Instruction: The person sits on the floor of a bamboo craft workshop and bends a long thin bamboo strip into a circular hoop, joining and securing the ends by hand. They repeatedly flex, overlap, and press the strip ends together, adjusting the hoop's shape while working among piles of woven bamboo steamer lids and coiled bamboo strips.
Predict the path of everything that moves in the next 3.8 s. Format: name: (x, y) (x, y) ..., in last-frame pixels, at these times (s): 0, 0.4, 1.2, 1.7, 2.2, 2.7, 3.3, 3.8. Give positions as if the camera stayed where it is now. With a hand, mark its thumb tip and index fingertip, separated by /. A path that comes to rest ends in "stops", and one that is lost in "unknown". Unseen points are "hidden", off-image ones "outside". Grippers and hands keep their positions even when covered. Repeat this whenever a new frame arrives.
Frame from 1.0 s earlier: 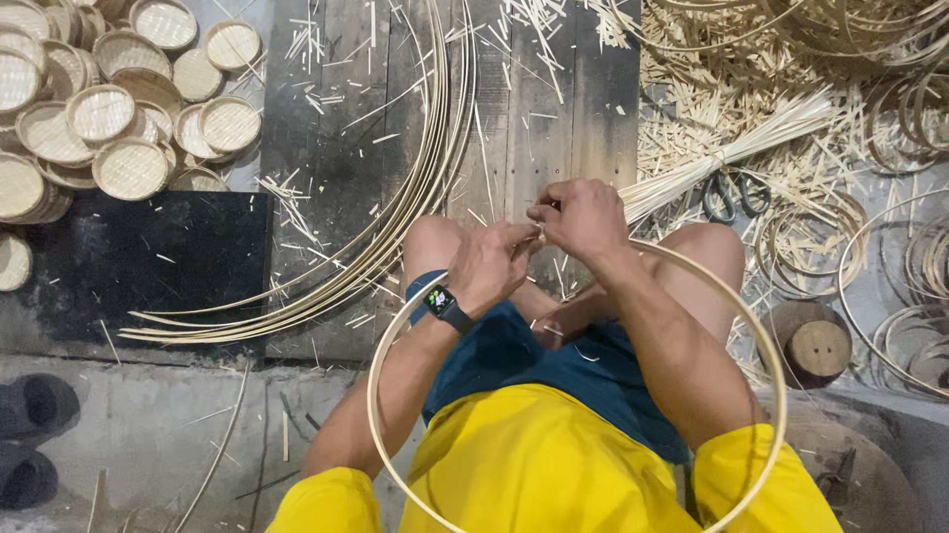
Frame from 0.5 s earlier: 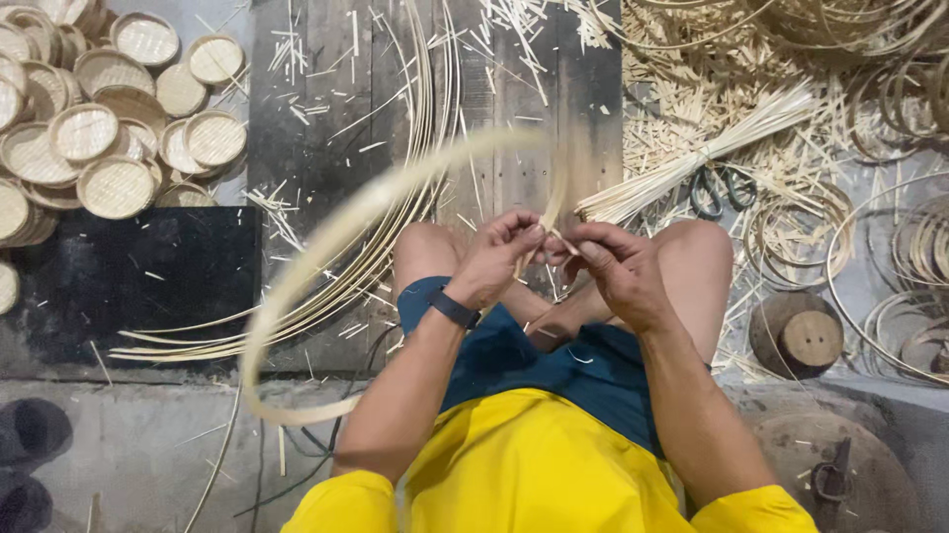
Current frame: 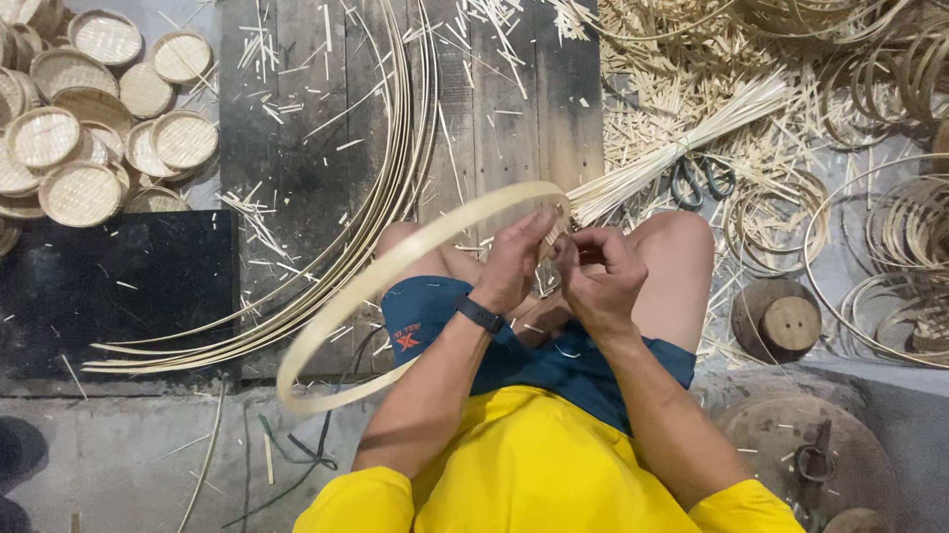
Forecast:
bamboo strip hoop: (424, 296) (419, 282) (419, 198) (428, 177) (543, 272) (534, 270) (540, 250) (604, 204)
left hand: (545, 215)/(559, 223) (548, 211)/(553, 223) (546, 241)/(560, 258) (539, 233)/(551, 268) (519, 254)/(523, 223) (518, 266)/(526, 239) (521, 263)/(524, 238) (477, 217)/(481, 222)
right hand: (565, 238)/(574, 241) (554, 247)/(564, 241) (569, 256)/(555, 243) (574, 252)/(571, 241) (565, 249)/(574, 222) (541, 258)/(550, 233) (539, 272)/(537, 287) (521, 233)/(524, 239)

